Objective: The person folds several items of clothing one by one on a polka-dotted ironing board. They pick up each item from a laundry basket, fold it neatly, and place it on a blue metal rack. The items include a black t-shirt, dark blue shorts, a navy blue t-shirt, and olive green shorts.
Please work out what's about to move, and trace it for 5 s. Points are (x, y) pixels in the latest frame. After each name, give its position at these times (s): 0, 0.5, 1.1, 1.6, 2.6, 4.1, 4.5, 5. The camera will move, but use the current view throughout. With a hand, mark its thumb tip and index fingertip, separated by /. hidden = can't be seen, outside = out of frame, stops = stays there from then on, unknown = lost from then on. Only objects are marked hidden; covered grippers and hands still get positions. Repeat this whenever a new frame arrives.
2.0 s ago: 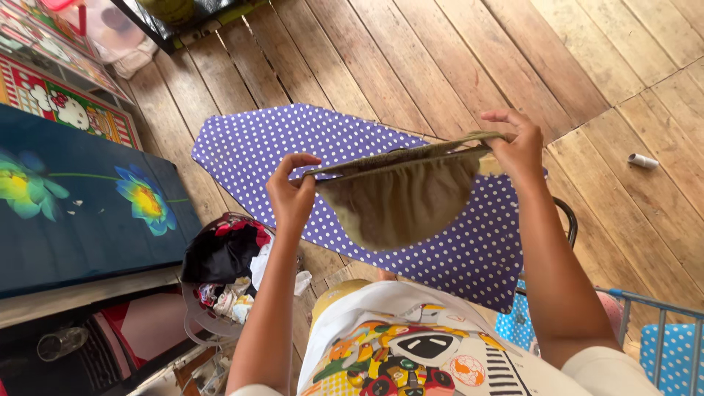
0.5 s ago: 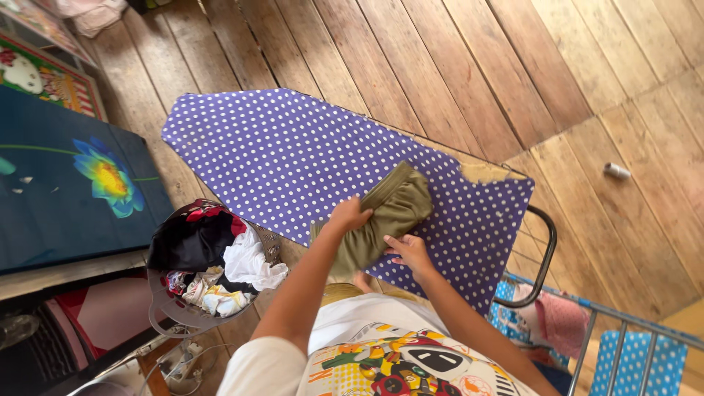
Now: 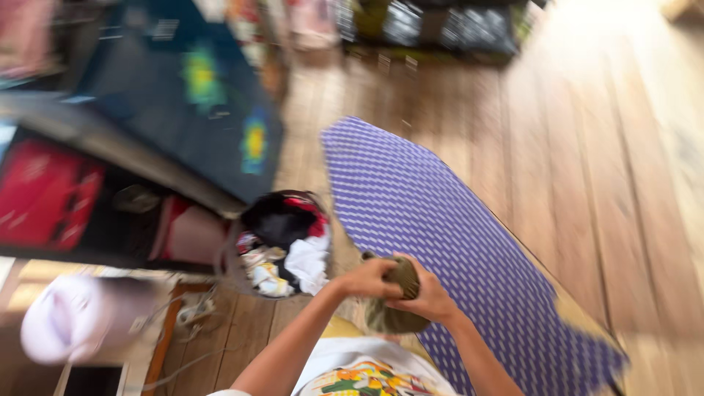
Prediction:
olive green shorts: (396, 297) (326, 293) (215, 230) (148, 231) outside outside hidden hidden
white garment: (308, 262) (308, 262) (308, 262) (308, 262) (308, 262) (308, 262) (308, 262) (319, 234)
left hand: (397, 293)/(397, 279) (323, 271)/(309, 240) (187, 239)/(218, 229) (135, 236)/(160, 232) outside (143, 111)/(139, 90) (230, 240)/(233, 231) (248, 264)/(250, 260)
right hand: (389, 304)/(398, 256) (345, 271)/(345, 261) (243, 208)/(249, 214) (184, 215)/(187, 216) outside (251, 213)/(253, 205) (289, 263)/(293, 262) (313, 252)/(320, 247)

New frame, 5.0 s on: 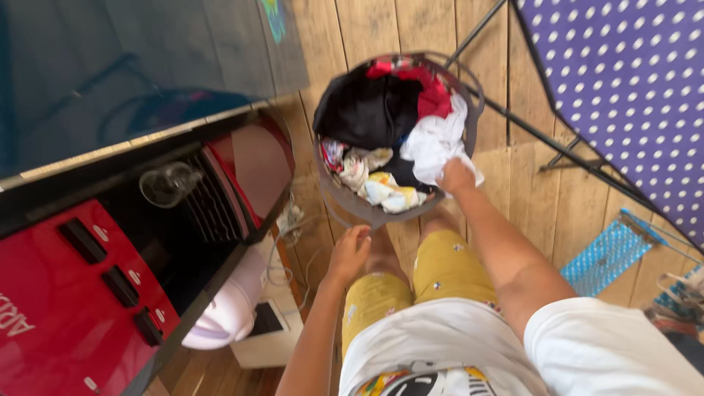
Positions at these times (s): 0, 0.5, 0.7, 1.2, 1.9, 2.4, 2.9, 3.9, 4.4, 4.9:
black t-shirt: (368, 112) (368, 112) (368, 112) (375, 146) outside outside outside outside outside outside
white garment: (438, 146) (430, 170) (417, 203) stops
left hand: (367, 240)/(366, 229) (383, 220)/(387, 216) (380, 222)/(384, 218) (356, 231)/(367, 226) outside outside outside outside outside outside
right hand: (433, 177)/(441, 164) (411, 204)/(412, 191) (383, 165)/(383, 152) (421, 187)/(421, 191) outside/(626, 361) outside outside outside outside outside

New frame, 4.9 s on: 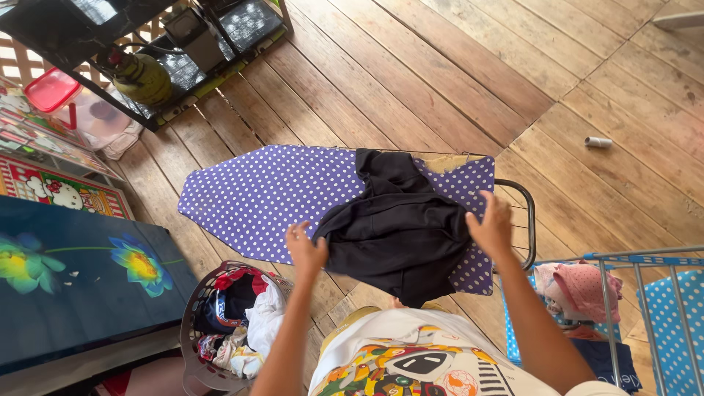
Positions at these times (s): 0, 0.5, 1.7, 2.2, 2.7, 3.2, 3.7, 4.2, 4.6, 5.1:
black t-shirt: (396, 231) (395, 235) (400, 239) (405, 255) (404, 269) (361, 226) (370, 271) (389, 277) (356, 249) (375, 254)
left hand: (321, 236)/(308, 221) (375, 234)/(378, 228) (360, 219)/(359, 220) (333, 236)/(331, 225) (375, 252)/(374, 251) (273, 214)/(250, 205) (379, 237)/(389, 238) (434, 265)/(432, 275) (270, 240)/(290, 225) (197, 216)/(220, 195)
right hand: (470, 213)/(483, 193) (398, 283)/(396, 269) (374, 249)/(373, 243) (382, 200)/(372, 186) (396, 243)/(396, 244) (466, 176)/(425, 164) (390, 226)/(382, 202) (368, 268)/(354, 268) (433, 208)/(394, 192) (522, 209)/(508, 174)

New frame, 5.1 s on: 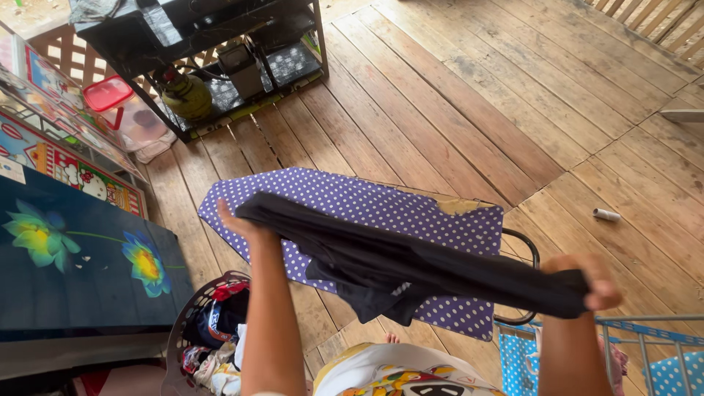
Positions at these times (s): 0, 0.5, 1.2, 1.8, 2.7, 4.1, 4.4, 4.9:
black t-shirt: (396, 262) (359, 240) (379, 255) (406, 230) (420, 250) (414, 267) (408, 274) (361, 320)
left hand: (234, 196)/(259, 182) (344, 196)/(350, 194) (426, 259)/(421, 262) (345, 195)/(348, 194) (358, 223)/(359, 216) (375, 251)/(370, 248) (369, 262)/(369, 263) (278, 287)/(274, 285)
right hand: (544, 241)/(535, 209) (428, 246)/(420, 227) (385, 238)/(371, 226) (515, 203)/(508, 179) (495, 210)/(492, 207) (503, 281)/(512, 277) (499, 302)/(504, 298) (451, 361)/(452, 356)

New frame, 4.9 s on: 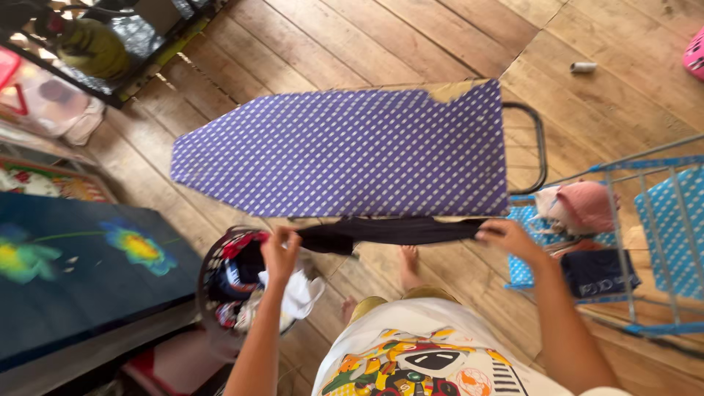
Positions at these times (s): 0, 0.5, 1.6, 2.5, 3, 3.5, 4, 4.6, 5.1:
black t-shirt: (385, 232) (353, 227) (401, 149) (364, 160) (358, 153) (363, 168) (360, 157) (355, 161) (360, 147)
left hand: (295, 232)/(291, 232) (213, 259)/(205, 253) (312, 219)/(313, 211) (271, 222)/(272, 215) (246, 191)/(229, 186) (250, 192)/(241, 199) (236, 192)/(232, 201) (250, 236)/(254, 239) (234, 175)/(247, 176)
right hand: (477, 237)/(476, 233) (476, 191)/(481, 183) outside (303, 60)/(301, 56) (300, 126)/(296, 103) (461, 199)/(490, 192) (472, 216)/(483, 235) (466, 249)/(473, 247) (485, 172)/(477, 170)

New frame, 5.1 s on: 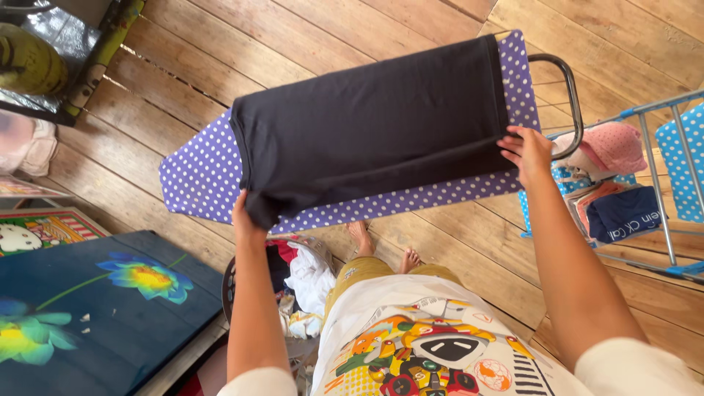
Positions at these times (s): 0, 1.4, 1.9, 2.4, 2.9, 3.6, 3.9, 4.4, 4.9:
left hand: (245, 191)/(258, 188) (249, 191)/(239, 185) (250, 192)/(257, 194) (253, 205)/(256, 215) (287, 181)/(274, 188) (269, 201)/(250, 208) (262, 189)/(255, 191) (243, 108)/(227, 107) (250, 74)/(243, 83)
right hand: (521, 131)/(511, 130) (492, 118)/(507, 103) (492, 149)/(489, 150) (504, 156)/(509, 162) (394, 169)/(394, 168) (321, 193)/(322, 195) (323, 184)/(324, 186) (452, 54)/(460, 38) (464, 41)/(463, 29)

